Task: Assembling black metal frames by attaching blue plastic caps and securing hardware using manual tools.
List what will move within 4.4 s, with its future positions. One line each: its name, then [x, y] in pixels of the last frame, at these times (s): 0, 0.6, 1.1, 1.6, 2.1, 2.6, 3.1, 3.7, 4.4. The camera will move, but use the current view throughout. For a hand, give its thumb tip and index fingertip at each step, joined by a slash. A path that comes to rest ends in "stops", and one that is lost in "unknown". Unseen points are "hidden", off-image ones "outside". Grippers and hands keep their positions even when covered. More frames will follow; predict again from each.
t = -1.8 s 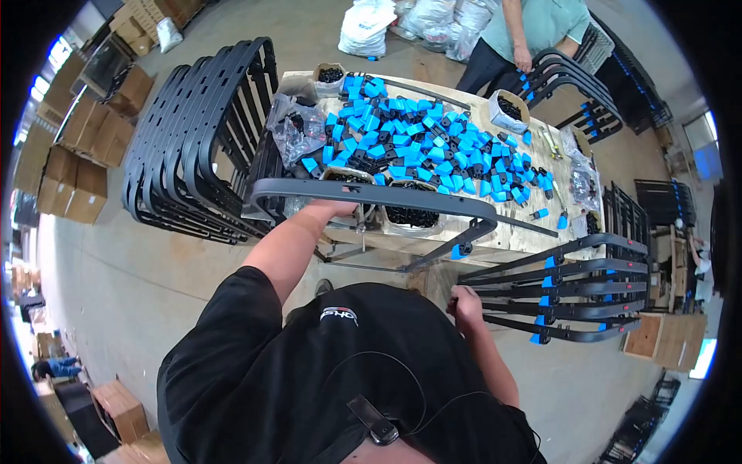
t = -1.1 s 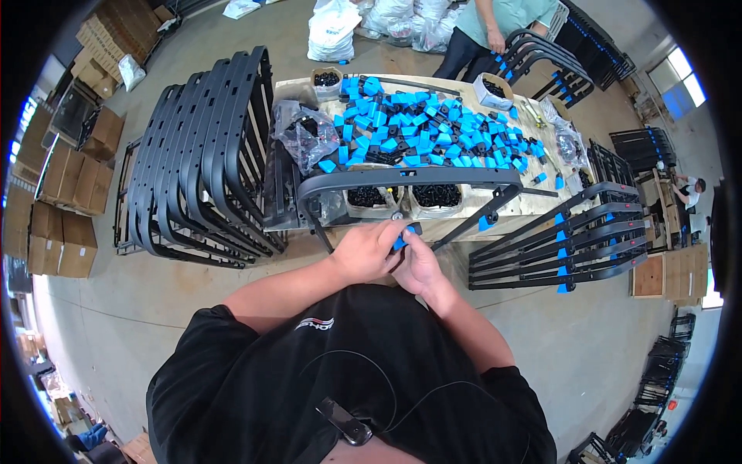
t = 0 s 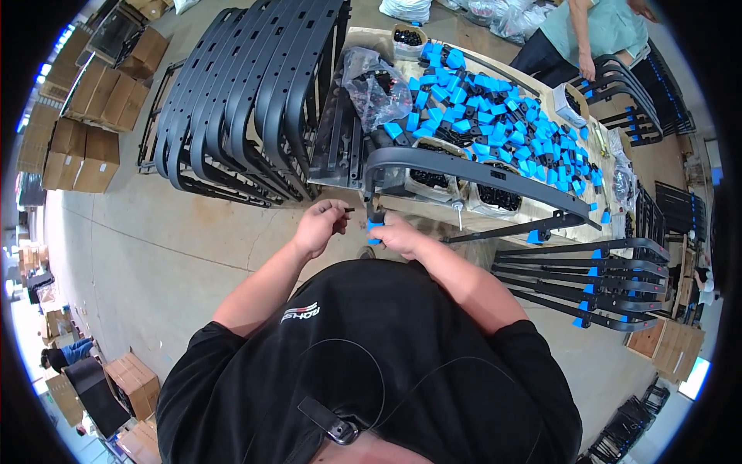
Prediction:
blue and black plastic cap: [374, 227] [366, 213] [366, 216] [369, 200] stops
small black bolt: [348, 210] [357, 198] hidden hidden hidden hidden hidden hidden hidden
small black nut: hidden hidden hidden [383, 222] [383, 216] [374, 213] [377, 200] [376, 199] hidden
left hand: [342, 210]/[347, 209] [353, 190]/[359, 195] [357, 200]/[360, 197] [376, 232]/[378, 218] [379, 227]/[380, 217] [370, 221]/[367, 213] [362, 199]/[354, 203] stops
right hand: [367, 234]/[369, 231] [359, 218]/[360, 207] [364, 218]/[361, 211] [402, 193]/[375, 206] [395, 204]/[378, 209] [378, 212]/[374, 212] [376, 202]/[375, 196] [377, 196]/[374, 199] [376, 191]/[372, 207]

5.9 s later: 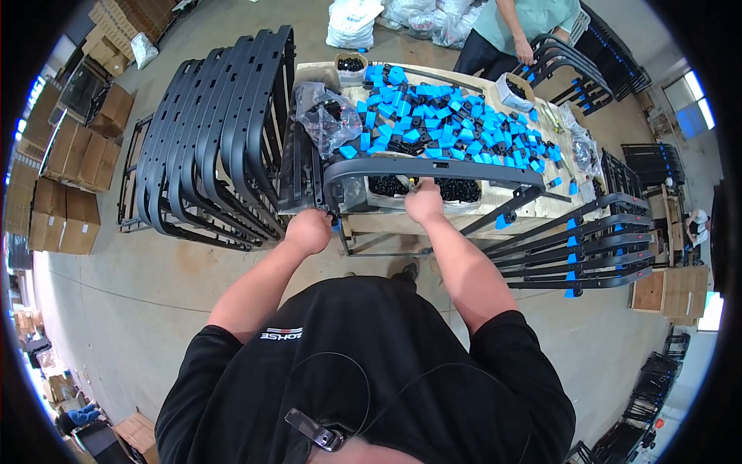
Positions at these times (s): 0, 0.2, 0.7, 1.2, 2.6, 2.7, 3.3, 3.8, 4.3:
metal ratchet wrench: [409, 186] [406, 199] [392, 233] [453, 256] [400, 274] [398, 275] [349, 245] [350, 240] [334, 257]
yellow and black T-handle hex key: hidden [421, 191] [371, 226] [340, 230] [315, 219] [315, 220] [311, 219] [318, 216] [308, 220]
left hand: [331, 219]/[324, 225] [331, 226]/[323, 231] [374, 228]/[379, 209] [340, 230]/[332, 211] [323, 216]/[321, 209] [323, 217]/[322, 210] [324, 210]/[324, 211] [326, 213]/[326, 216] [316, 210]/[318, 215]
right hand: [414, 193]/[421, 185] [417, 212]/[416, 205] [409, 252]/[402, 237] [446, 267]/[449, 257] [405, 289]/[410, 290] [401, 286]/[406, 287] [345, 238]/[346, 235] [343, 240]/[347, 239] [330, 241]/[332, 246]

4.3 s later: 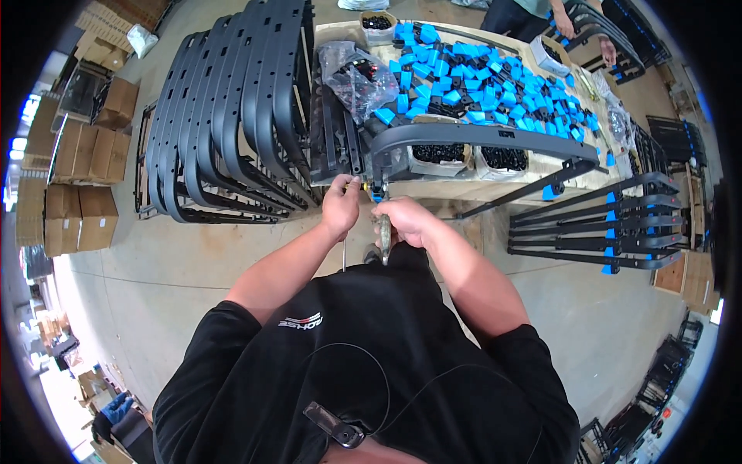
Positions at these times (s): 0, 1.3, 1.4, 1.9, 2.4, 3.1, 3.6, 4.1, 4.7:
metal ratchet wrench: [384, 232] [381, 227] [391, 195] [385, 231] [392, 193] [393, 196] [391, 200] [390, 205] [393, 213]
left hand: [360, 180]/[361, 184] [359, 179]/[361, 185] [360, 180]/[362, 186] [356, 180]/[358, 186] [360, 181]/[362, 187] [363, 180]/[362, 185] [362, 180]/[363, 186] [360, 183]/[360, 185] [373, 219]/[362, 215]
right hand: [377, 213]/[378, 218] [372, 214]/[372, 221] [383, 219]/[385, 218] [374, 216]/[373, 223] [386, 216]/[390, 215] [383, 216]/[394, 213] [383, 220]/[397, 209] [382, 223]/[394, 211] [382, 229]/[398, 219]

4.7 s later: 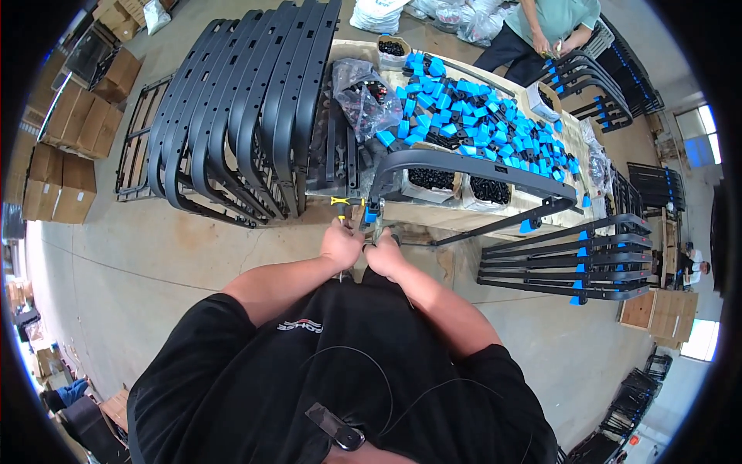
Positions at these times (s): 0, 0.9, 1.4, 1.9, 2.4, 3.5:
metal ratchet wrench: [378, 230] [456, 268] [499, 250] [506, 237] [509, 239] [522, 245]
yellow and black T-handle hex key: [347, 206] [317, 218] [507, 237] [535, 243] [539, 225] [532, 224]
left hand: [359, 234]/[348, 229] [325, 221]/[325, 231] [507, 258]/[504, 248] [516, 235]/[509, 230] [522, 233]/[514, 221] [534, 237]/[527, 242]
right hand: [366, 245]/[381, 236] [453, 281]/[453, 279] [504, 233]/[486, 231] [534, 246]/[528, 237] [545, 222]/[538, 219] [539, 218]/[532, 218]

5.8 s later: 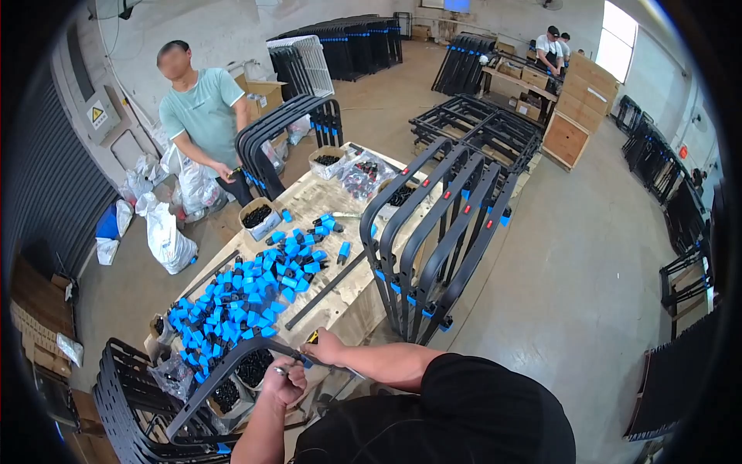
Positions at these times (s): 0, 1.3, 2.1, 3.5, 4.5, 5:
metal ratchet wrench: [282, 371] [311, 373] [319, 379] [258, 388] stops
yellow and black T-handle hex key: [314, 339] [323, 337] [324, 338] [328, 328] [271, 373] [271, 373]
left hand: [313, 371]/[316, 380] [322, 375]/[322, 383] [327, 374]/[319, 378] [281, 417]/[266, 410] [246, 453]/[241, 452] [225, 436]/[224, 440]
right hand: [305, 347]/[321, 338] [308, 346]/[318, 335] [327, 355]/[333, 350] [320, 341]/[331, 318] [317, 371]/[325, 363] [315, 357]/[327, 348]

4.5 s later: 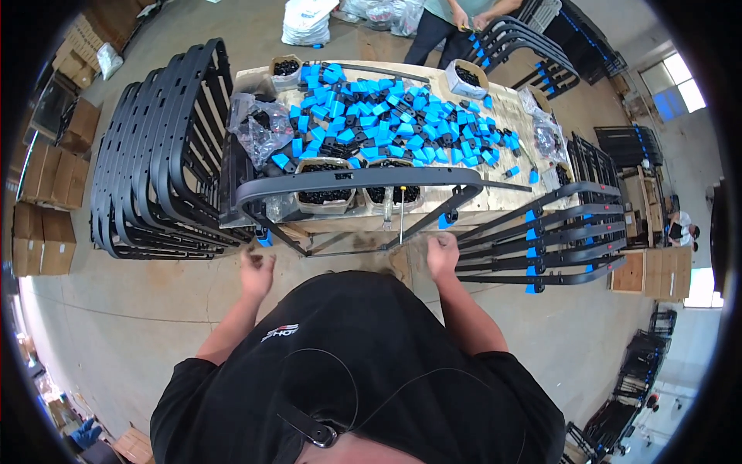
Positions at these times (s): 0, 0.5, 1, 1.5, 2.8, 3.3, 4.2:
black U-shaped metal frame: [359, 177] [362, 180] [357, 181] [355, 190] [355, 182] [341, 186] [347, 177]
left hand: [274, 258]/[263, 252] [268, 226]/[258, 228] [276, 234]/[270, 243] [275, 248]/[269, 254] [275, 233]/[269, 222] [276, 236]/[266, 217] [270, 138]/[268, 136]
right hand: [429, 236]/[437, 234] [438, 223]/[447, 225] [434, 220]/[440, 224] [440, 230]/[445, 235] [476, 202]/[484, 193] [341, 124]/[348, 114] [330, 149]/[328, 139]

